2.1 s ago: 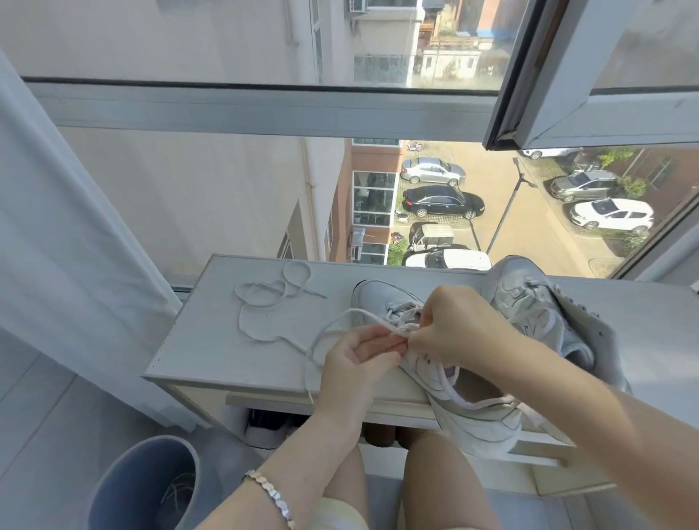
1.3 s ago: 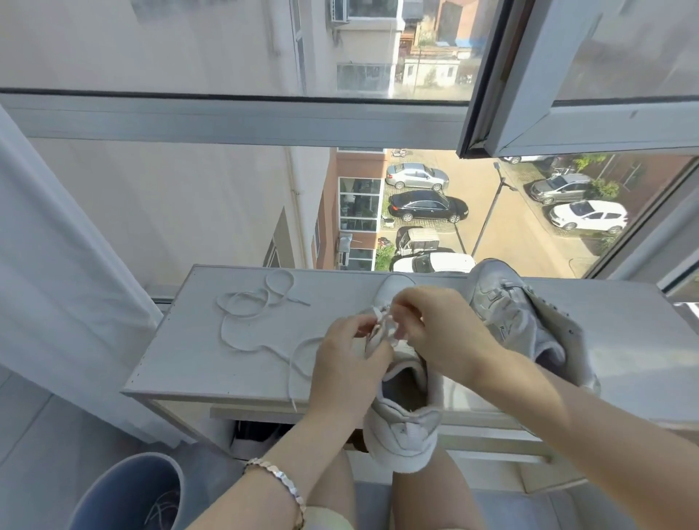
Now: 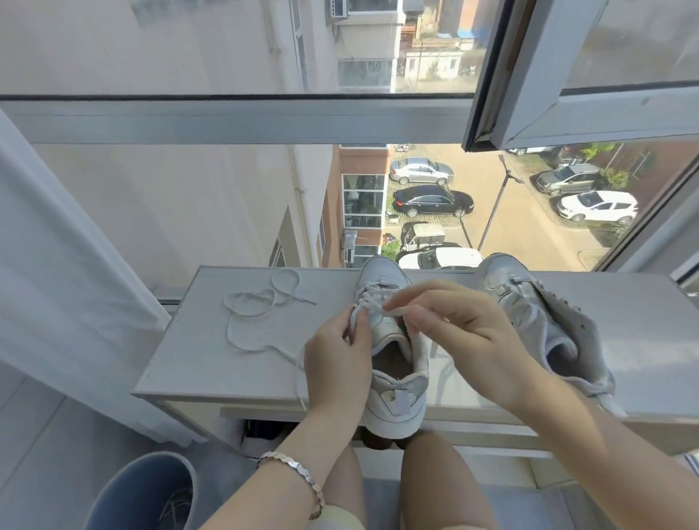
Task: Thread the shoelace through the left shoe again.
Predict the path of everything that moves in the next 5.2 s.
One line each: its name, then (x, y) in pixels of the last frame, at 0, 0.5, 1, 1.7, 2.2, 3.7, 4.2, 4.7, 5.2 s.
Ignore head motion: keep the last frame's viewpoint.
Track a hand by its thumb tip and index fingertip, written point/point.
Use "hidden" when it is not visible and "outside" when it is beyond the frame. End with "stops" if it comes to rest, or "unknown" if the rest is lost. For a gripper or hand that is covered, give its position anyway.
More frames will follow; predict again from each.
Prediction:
white sneaker: (390, 350) (392, 354) (401, 360) (401, 360) (405, 353) (416, 353) (418, 353) (419, 354) (416, 359)
white shoelace: (378, 305) (384, 324) (419, 301) (417, 308) (415, 316) (427, 328) (427, 322) (426, 322) (418, 318)
left hand: (361, 308)/(364, 342) (363, 318)/(355, 357) (409, 286)/(424, 269) (403, 251)/(394, 255) (444, 339)/(402, 316) (428, 393)/(425, 355) (429, 388)/(424, 350) (430, 382)/(427, 350) (431, 374)/(431, 347)
right hand: (398, 305)/(399, 335) (418, 303)/(417, 305) (442, 255)/(446, 294) (485, 279)/(480, 302) (446, 302)/(448, 293) (427, 338)/(442, 344) (427, 333)/(432, 344) (437, 344)/(434, 327) (426, 334)/(416, 340)

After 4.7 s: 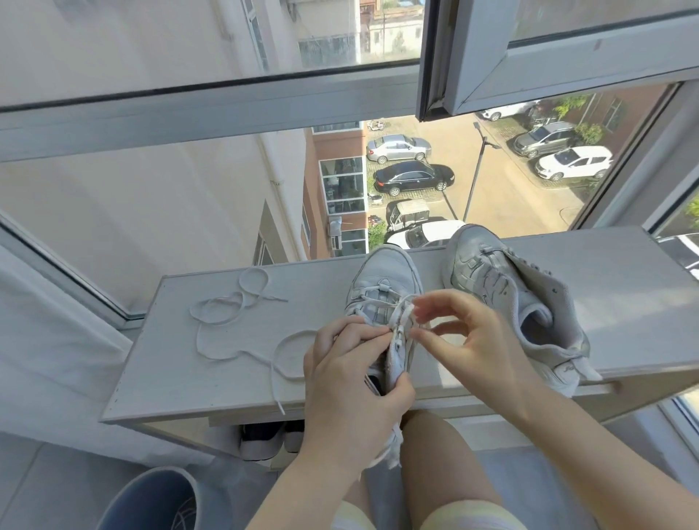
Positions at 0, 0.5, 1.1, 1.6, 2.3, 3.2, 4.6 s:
white sneaker: (387, 342) (383, 348) (372, 335) (366, 335) (367, 334) (355, 340) (368, 341)
white shoelace: (393, 307) (385, 304) (388, 296) (372, 296) (390, 298) (340, 292) (346, 303)
left hand: (402, 369)/(399, 335) (402, 360)/(402, 332) (381, 309)/(377, 298) (396, 313)/(376, 290) (394, 314)/(374, 285) (277, 277)/(285, 269) (353, 328)/(358, 329)
right hand: (408, 327)/(401, 311) (394, 320)/(386, 326) (445, 273)/(446, 292) (381, 285)/(388, 290) (426, 258)/(436, 306) (361, 286)/(355, 278) (363, 338)/(354, 325)

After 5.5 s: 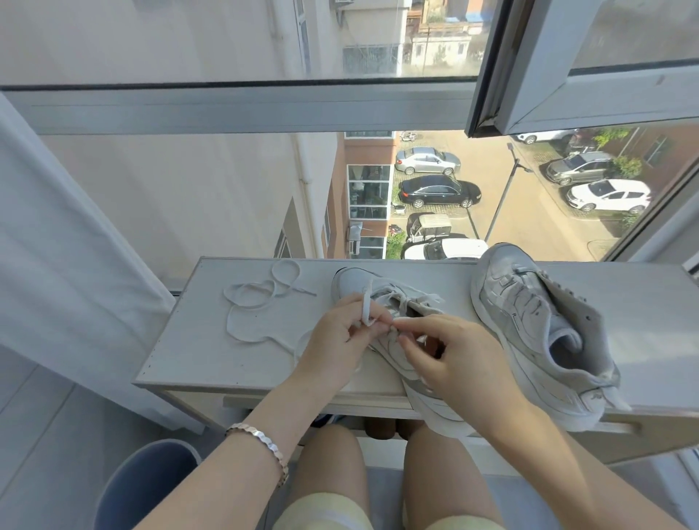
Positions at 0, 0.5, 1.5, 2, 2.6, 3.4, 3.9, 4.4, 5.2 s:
white sneaker: (398, 345) (399, 345) (420, 346) (410, 348) (396, 349) (393, 321) (393, 321) (396, 344) (399, 346)
white shoelace: (382, 303) (385, 304) (425, 318) (400, 311) (385, 317) (428, 290) (426, 295) (411, 318) (410, 323)
left hand: (384, 323)/(398, 320) (389, 322)/(393, 320) (409, 330)/(404, 308) (401, 333)/(397, 303) (376, 336)/(396, 326) (448, 324)/(468, 335) (422, 296)/(416, 296) (414, 345)/(407, 332) (413, 361)/(417, 346)
right hand: (397, 336)/(385, 325) (396, 334)/(389, 326) (508, 237)/(504, 245) (407, 338)/(399, 350) (388, 323)/(397, 321) (472, 252)/(436, 266) (462, 299)/(455, 307) (414, 319)/(423, 306) (414, 331)/(416, 323)

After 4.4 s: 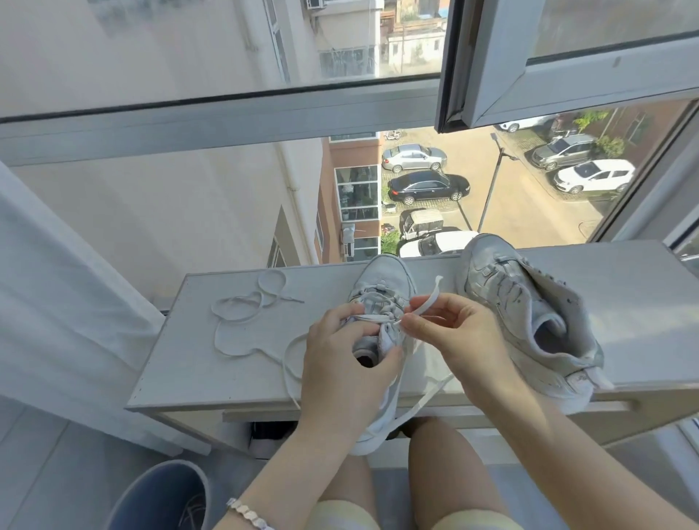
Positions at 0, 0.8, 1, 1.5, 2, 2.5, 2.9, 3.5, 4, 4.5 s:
white sneaker: (380, 344) (382, 346) (382, 348) (381, 348) (379, 348) (379, 350) (380, 341) (376, 340) (378, 338) (369, 331)
white shoelace: (393, 317) (393, 322) (393, 324) (389, 321) (387, 319) (381, 311) (391, 312) (382, 307) (399, 301) (393, 303)
left hand: (399, 344)/(391, 331) (399, 359)/(400, 344) (398, 364)/(401, 350) (395, 363)/(398, 343) (399, 357)/(399, 342) (397, 358)/(402, 336) (396, 332)/(391, 310) (406, 335)/(392, 307) (410, 321)/(393, 297) (401, 314)/(431, 353)
right hand: (396, 318)/(404, 304) (398, 330)/(398, 322) (401, 335)/(398, 324) (381, 331)/(393, 327) (393, 337)/(389, 332) (387, 327)/(383, 333) (459, 286)/(453, 295) (390, 314)/(396, 328) (429, 286)/(414, 297) (419, 239)/(406, 240)

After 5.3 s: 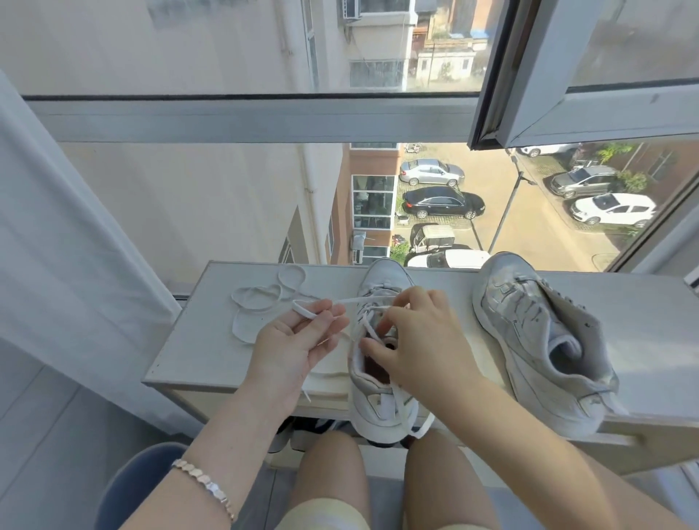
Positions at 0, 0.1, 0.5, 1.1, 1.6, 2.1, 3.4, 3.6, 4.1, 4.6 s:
white sneaker: (380, 350) (380, 350) (408, 357) (406, 358) (408, 357) (407, 357) (414, 348) (415, 349) (398, 348) (398, 349)
white shoelace: (369, 306) (366, 306) (387, 315) (386, 317) (390, 316) (388, 318) (412, 325) (418, 323) (398, 320) (402, 316)
left hand: (330, 312)/(336, 302) (333, 313)/(340, 305) (382, 337)/(382, 325) (382, 338)/(390, 339) (385, 335)/(391, 336) (412, 350)/(401, 328) (388, 325)/(384, 299) (381, 323)/(388, 308) (366, 323)/(370, 307) (369, 322)/(372, 304)
right hand: (362, 326)/(374, 321) (378, 318)/(380, 320) (425, 329)/(410, 331) (401, 342)/(397, 339) (403, 342)/(393, 338) (403, 338)/(394, 345) (432, 354)/(427, 370) (470, 382)/(468, 399) (428, 337)/(427, 328) (442, 324)/(439, 330)

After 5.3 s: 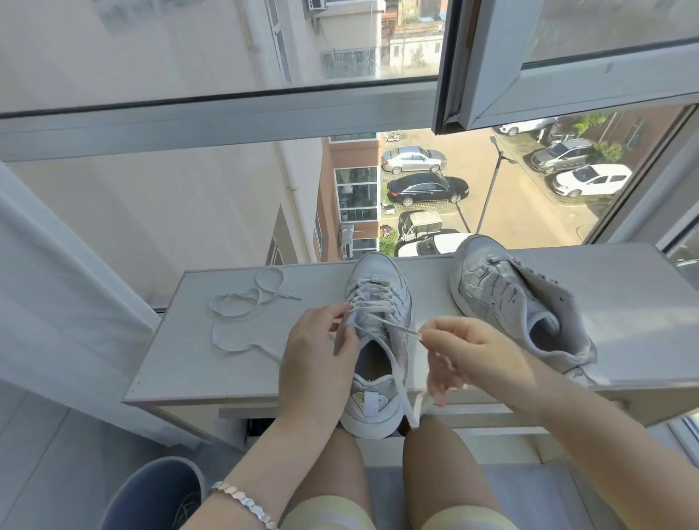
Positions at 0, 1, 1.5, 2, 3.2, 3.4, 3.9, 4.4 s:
white shoelace: (378, 316) (403, 297) (396, 322) (424, 289) (402, 306) (401, 309) (397, 312) (370, 323)
left hand: (349, 319)/(353, 301) (423, 290)/(436, 309) (401, 334)/(384, 324) (413, 295)/(418, 283) (399, 327)/(404, 330) (386, 334)/(403, 332) (382, 317)/(388, 322) (292, 294)/(299, 299)
right hand: (414, 333)/(427, 358) (415, 316)/(409, 326) (417, 323)/(417, 333) (416, 323)/(417, 322) (396, 320)/(403, 327) (393, 321)/(401, 329) (383, 339)/(394, 332) (384, 332)/(394, 309)

